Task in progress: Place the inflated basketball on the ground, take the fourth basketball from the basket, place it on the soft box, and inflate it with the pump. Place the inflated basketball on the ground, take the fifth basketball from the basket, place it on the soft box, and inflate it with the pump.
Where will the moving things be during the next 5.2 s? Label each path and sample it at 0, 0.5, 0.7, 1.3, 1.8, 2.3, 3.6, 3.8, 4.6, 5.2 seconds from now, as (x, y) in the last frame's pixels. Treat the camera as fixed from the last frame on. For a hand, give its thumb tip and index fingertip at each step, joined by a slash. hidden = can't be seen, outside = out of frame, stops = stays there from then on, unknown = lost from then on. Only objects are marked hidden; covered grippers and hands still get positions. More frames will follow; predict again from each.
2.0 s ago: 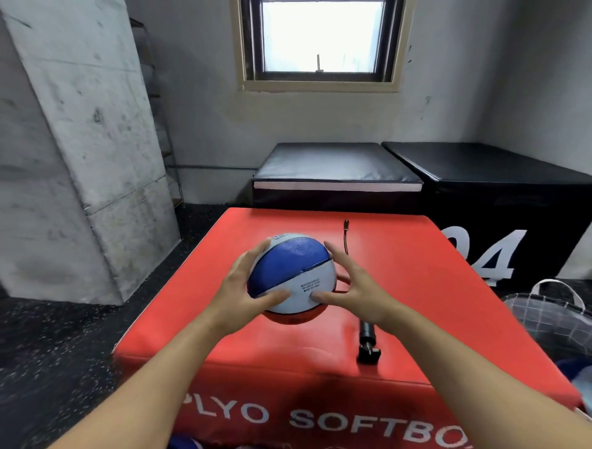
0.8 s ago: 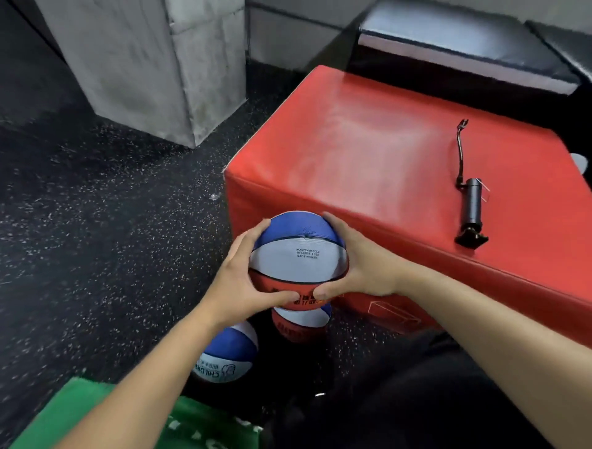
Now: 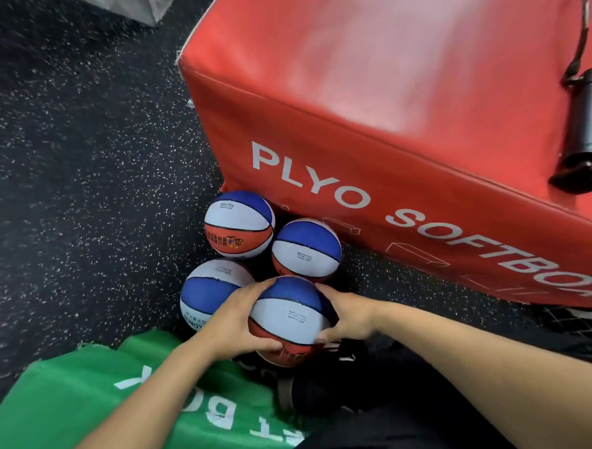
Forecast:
inflated blue, white and red basketball: (291, 320) (273, 330) (271, 329) (280, 328) (296, 381) hidden hidden hidden hidden hidden
left hand: (282, 347)/(277, 280) (265, 357)/(253, 293) (268, 342)/(253, 298) (269, 339)/(261, 298) (362, 261)/(339, 186) outside outside outside outside outside
right hand: (321, 338)/(317, 283) (304, 344)/(299, 292) (301, 341)/(296, 290) (300, 313)/(294, 266) (370, 271)/(371, 195) outside outside outside outside outside

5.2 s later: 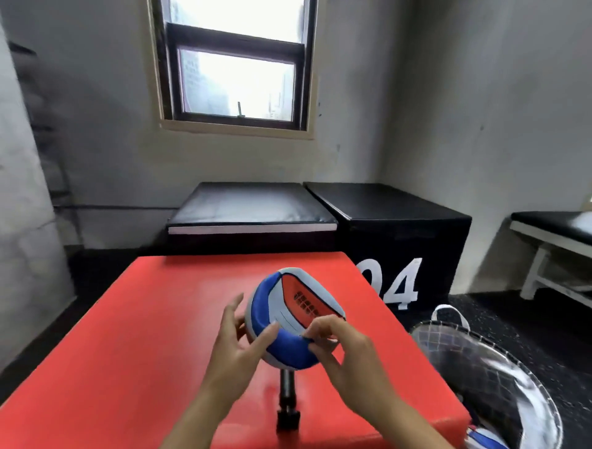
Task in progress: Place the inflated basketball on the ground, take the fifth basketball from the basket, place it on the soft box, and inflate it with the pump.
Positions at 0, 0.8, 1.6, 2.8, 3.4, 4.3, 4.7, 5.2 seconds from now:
deflated blue, white and red basketball: (293, 318) (220, 341) (217, 331) (214, 331) (208, 339) (201, 338) (199, 339) (180, 344)
black hand pump with hose: (288, 389) (288, 389) (288, 389) (288, 389) (288, 389) (332, 362) (343, 364) (353, 360)
left hand: (278, 329)/(247, 291) (220, 367)/(204, 323) (221, 362)/(203, 323) (237, 371)/(201, 306) (229, 373)/(207, 309) (225, 371)/(198, 309) (222, 372)/(195, 311) (206, 378)/(178, 315)
right hand: (313, 349)/(307, 337) (255, 317)/(262, 307) (237, 336)/(243, 321) (228, 357)/(233, 311) (226, 348)/(231, 319) (299, 362)/(276, 338) (321, 368)/(294, 351) (262, 353)/(262, 323)

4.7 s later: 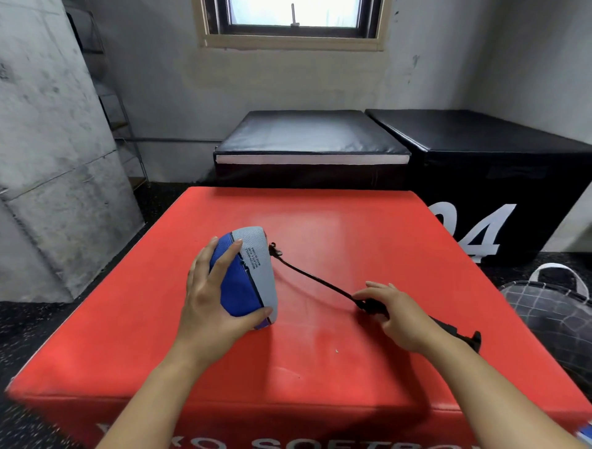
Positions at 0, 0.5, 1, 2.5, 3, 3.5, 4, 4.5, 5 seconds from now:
deflated blue, white and red basketball: (244, 276) (222, 280) (222, 280) (243, 280) (245, 283) (255, 283) (247, 280) stops
black hand pump with hose: (416, 322) (431, 319) (409, 317) (400, 326) (403, 326) (419, 326) (406, 325) (399, 328) (401, 327)
left hand: (271, 315)/(239, 243) (253, 320)/(219, 246) (247, 299)/(215, 243) (254, 284)/(241, 240) (257, 286)/(246, 242) (275, 297)/(253, 242) (270, 298)/(239, 240) (265, 279)/(254, 249) (264, 275)/(255, 251)
right hand: (385, 322)/(353, 298) (316, 297)/(316, 264) (271, 268)/(275, 256) (267, 260)/(263, 255) (262, 266)/(262, 265) (271, 266)/(268, 265) (274, 258)/(266, 253) (281, 257)/(271, 250) (274, 260)/(264, 253)

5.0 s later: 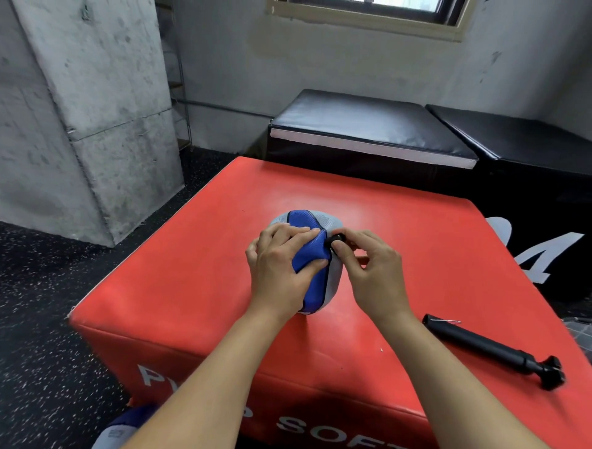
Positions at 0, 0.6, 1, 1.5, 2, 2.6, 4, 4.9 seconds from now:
deflated blue, white and red basketball: (307, 260) (338, 234) (337, 240) (336, 239) (328, 238) (315, 227) stops
black hand pump with hose: (481, 343) (506, 348) (505, 351) (487, 331) (477, 316) (489, 335) (557, 347) (533, 350)
left hand: (325, 258)/(318, 232) (333, 261)/(319, 219) (321, 270)/(316, 211) (329, 269)/(323, 222) (332, 272)/(324, 220) (321, 270)/(318, 222) (533, 351)/(559, 323) (496, 343)/(528, 323)
right hand: (337, 245)/(330, 236) (399, 300)/(398, 273) (444, 342)/(435, 309) (447, 330)/(427, 297) (447, 324)/(420, 295) (464, 335)/(448, 304) (587, 344)/(584, 313) outside

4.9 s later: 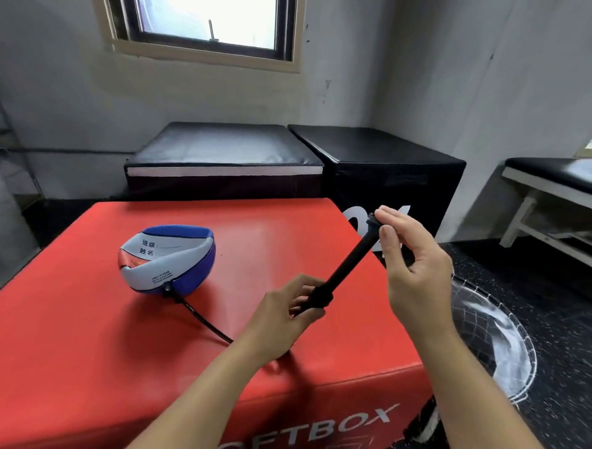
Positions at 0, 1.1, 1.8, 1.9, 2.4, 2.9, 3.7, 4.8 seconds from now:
black hand pump with hose: (310, 305) (316, 312) (294, 310) (290, 310) (315, 310) (315, 307) (300, 313) (299, 306)
left hand: (319, 308)/(328, 286) (317, 320)/(333, 290) (299, 310)/(308, 280) (295, 310)/(301, 278) (311, 316)/(327, 283) (310, 315)/(327, 276) (301, 308)/(314, 272) (300, 310)/(306, 260)
right hand: (386, 229)/(377, 213) (384, 247)/(392, 230) (321, 259)/(316, 245) (307, 270)/(302, 257) (356, 258)/(363, 241) (384, 241)/(390, 218) (319, 281)/(318, 267) (330, 260)/(329, 239)

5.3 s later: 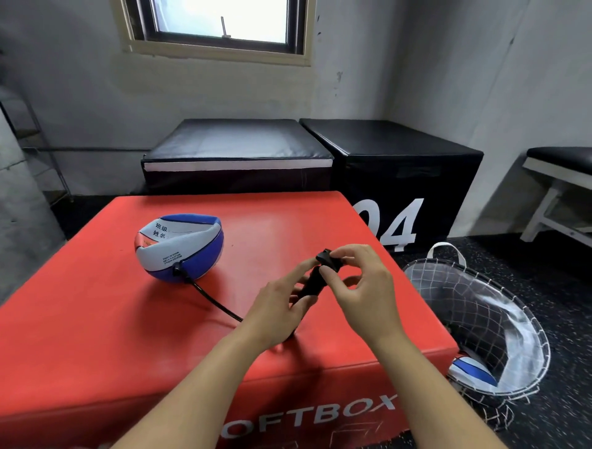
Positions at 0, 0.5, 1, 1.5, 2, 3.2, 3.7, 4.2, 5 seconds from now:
black hand pump with hose: (307, 292) (324, 300) (306, 291) (315, 294) (325, 298) (325, 297) (317, 295) (299, 291) (325, 296)
left hand: (309, 296)/(323, 257) (328, 307)/(348, 274) (308, 299)/(322, 256) (322, 301)/(337, 266) (328, 307)/(346, 277) (326, 305)/(344, 273) (320, 302)/(336, 259) (304, 292)/(314, 252) (327, 305)/(345, 271)
right hand: (324, 268)/(329, 256) (420, 232)/(424, 222) (335, 248)/(332, 236) (337, 269)/(346, 260) (420, 231)/(425, 221) (380, 256)/(381, 241) (384, 238)/(390, 218) (316, 266)/(314, 246) (417, 239)/(422, 220)

